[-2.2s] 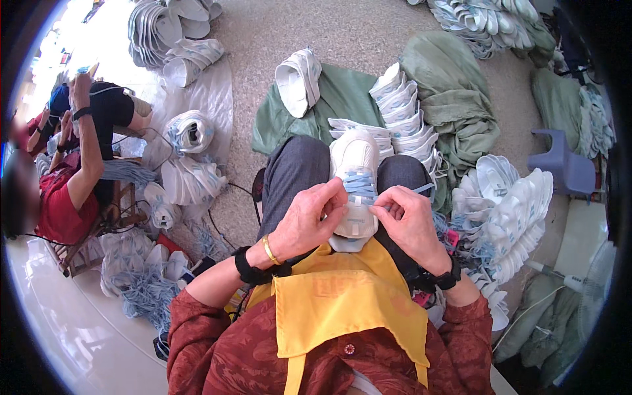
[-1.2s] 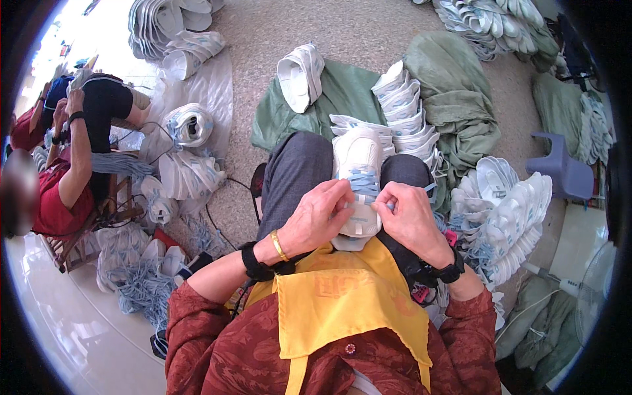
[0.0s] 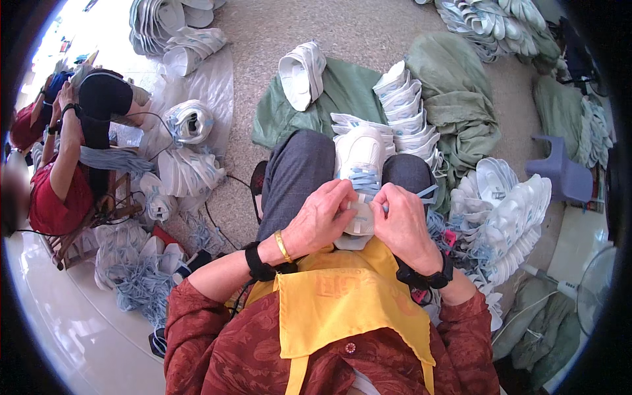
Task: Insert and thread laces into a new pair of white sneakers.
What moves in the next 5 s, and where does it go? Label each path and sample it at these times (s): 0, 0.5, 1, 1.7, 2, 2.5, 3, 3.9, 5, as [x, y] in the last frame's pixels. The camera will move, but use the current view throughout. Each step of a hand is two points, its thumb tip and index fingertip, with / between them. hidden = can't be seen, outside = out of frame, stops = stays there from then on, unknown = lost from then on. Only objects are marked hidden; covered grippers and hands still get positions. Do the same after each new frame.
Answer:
left hand: [352, 211]/[350, 200] [351, 206]/[348, 197] [349, 201]/[348, 195] [341, 191]/[339, 187] [344, 198]/[339, 191] [229, 168]/[221, 169] [130, 184]/[126, 186] [327, 192]/[323, 190] [166, 179]/[162, 178]
right hand: [373, 203]/[381, 202] [374, 202]/[379, 200] [367, 197]/[370, 195] [375, 204]/[381, 195] [374, 202]/[381, 194] [403, 200]/[407, 196] [383, 206]/[381, 190] [395, 201]/[399, 199] [493, 216]/[492, 209]

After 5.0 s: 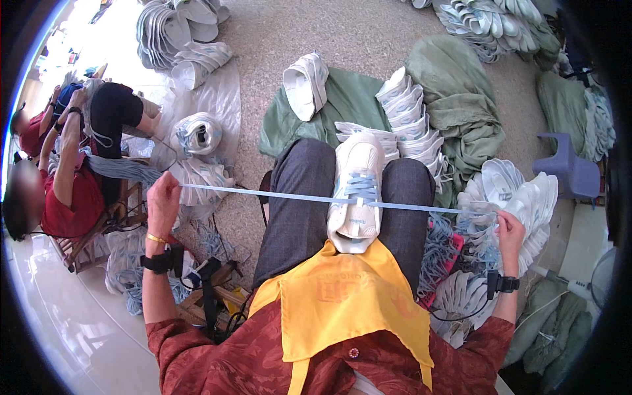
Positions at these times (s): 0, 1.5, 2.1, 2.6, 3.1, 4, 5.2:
left hand: [177, 187]/[173, 185] [307, 229]/[303, 225] [322, 206]/[319, 205] [323, 207]/[320, 204] [333, 199]/[328, 198] [339, 200]/[332, 198] [342, 197]/[335, 194]
right hand: [500, 218]/[498, 211] [390, 213]/[389, 216] [382, 200]/[382, 196] [380, 200]/[383, 198] [381, 201]/[383, 199] [384, 200]/[386, 199] [381, 213]/[388, 204]

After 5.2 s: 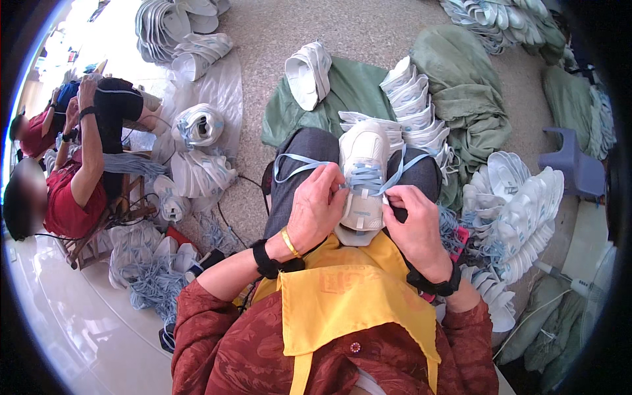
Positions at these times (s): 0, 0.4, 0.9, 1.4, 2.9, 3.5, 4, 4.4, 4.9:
left hand: [345, 189]/[337, 185] [346, 191]/[339, 189] [345, 197]/[344, 186] [343, 194]/[340, 184] [302, 181]/[298, 190] [333, 194]/[332, 181] [342, 194]/[341, 190] [346, 196]/[345, 187] [346, 204]/[337, 199]
right hand: [385, 205]/[392, 195] [388, 206]/[388, 197] [385, 198]/[385, 193] [361, 201]/[364, 197] [460, 204]/[461, 216] [419, 208]/[418, 197] [399, 205]/[402, 202] [428, 223]/[430, 226] [422, 198]/[423, 179]

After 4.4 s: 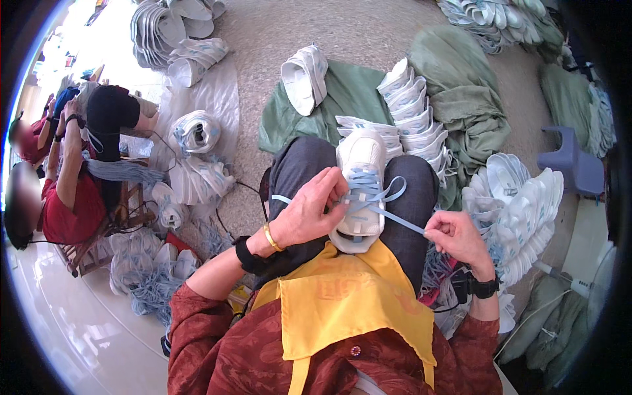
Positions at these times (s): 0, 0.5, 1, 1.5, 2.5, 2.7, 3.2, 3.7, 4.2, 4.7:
left hand: [343, 206]/[341, 196] [343, 213]/[334, 209] [341, 217]/[334, 211] [322, 220]/[314, 214] [247, 217]/[240, 212] [239, 212]/[232, 208] [194, 205]/[189, 202] [179, 197]/[174, 194] [172, 135]/[168, 136] [294, 217]/[289, 215]
right hand: [426, 230]/[428, 233] [420, 205]/[420, 187] [399, 217]/[394, 219] [401, 210]/[400, 194] [416, 220]/[415, 210] [445, 213]/[443, 204] [489, 221]/[485, 214] [493, 221]/[489, 219] [472, 182]/[469, 190] [421, 207]/[414, 202]

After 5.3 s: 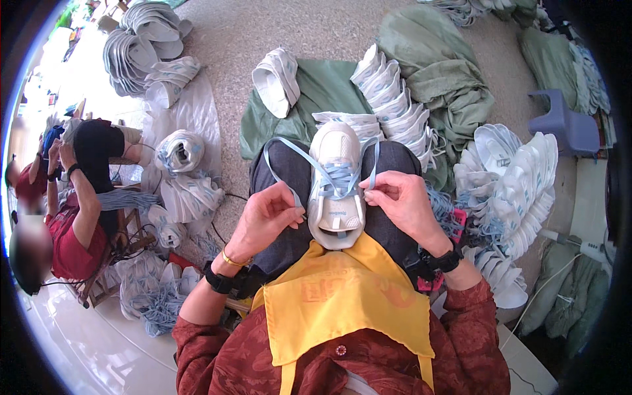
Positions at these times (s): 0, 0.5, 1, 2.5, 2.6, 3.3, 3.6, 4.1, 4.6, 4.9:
left hand: [302, 211]/[294, 210] [301, 210]/[294, 208] [302, 205]/[294, 204] [314, 199]/[304, 200] [315, 200]/[305, 201] [318, 199]/[310, 196] [327, 214]/[311, 204] [321, 209]/[314, 199] stops
right hand: [368, 192]/[362, 186] [368, 195]/[364, 191] [367, 197]/[367, 194] [370, 197]/[371, 191] [371, 197]/[371, 191] [367, 196]/[372, 191] [366, 207]/[379, 196] [367, 208]/[367, 198] [367, 207]/[365, 197] [364, 206]/[360, 200]

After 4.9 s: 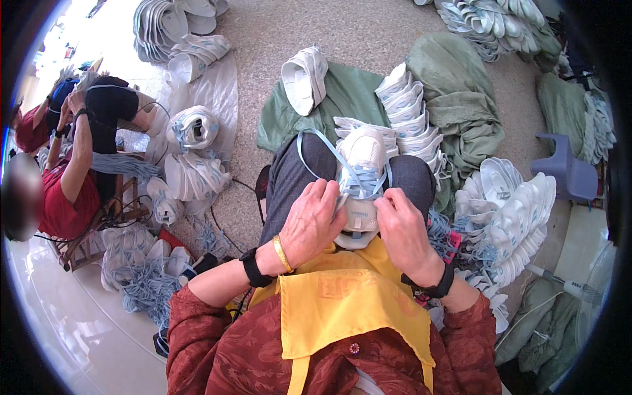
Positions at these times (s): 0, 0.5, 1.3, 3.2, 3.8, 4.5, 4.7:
right hand: [382, 212]/[380, 205] [360, 212]/[363, 204] [362, 210]/[367, 210] [393, 218]/[396, 203] [379, 220]/[375, 214] [386, 196]/[389, 203] [384, 195]/[390, 202]

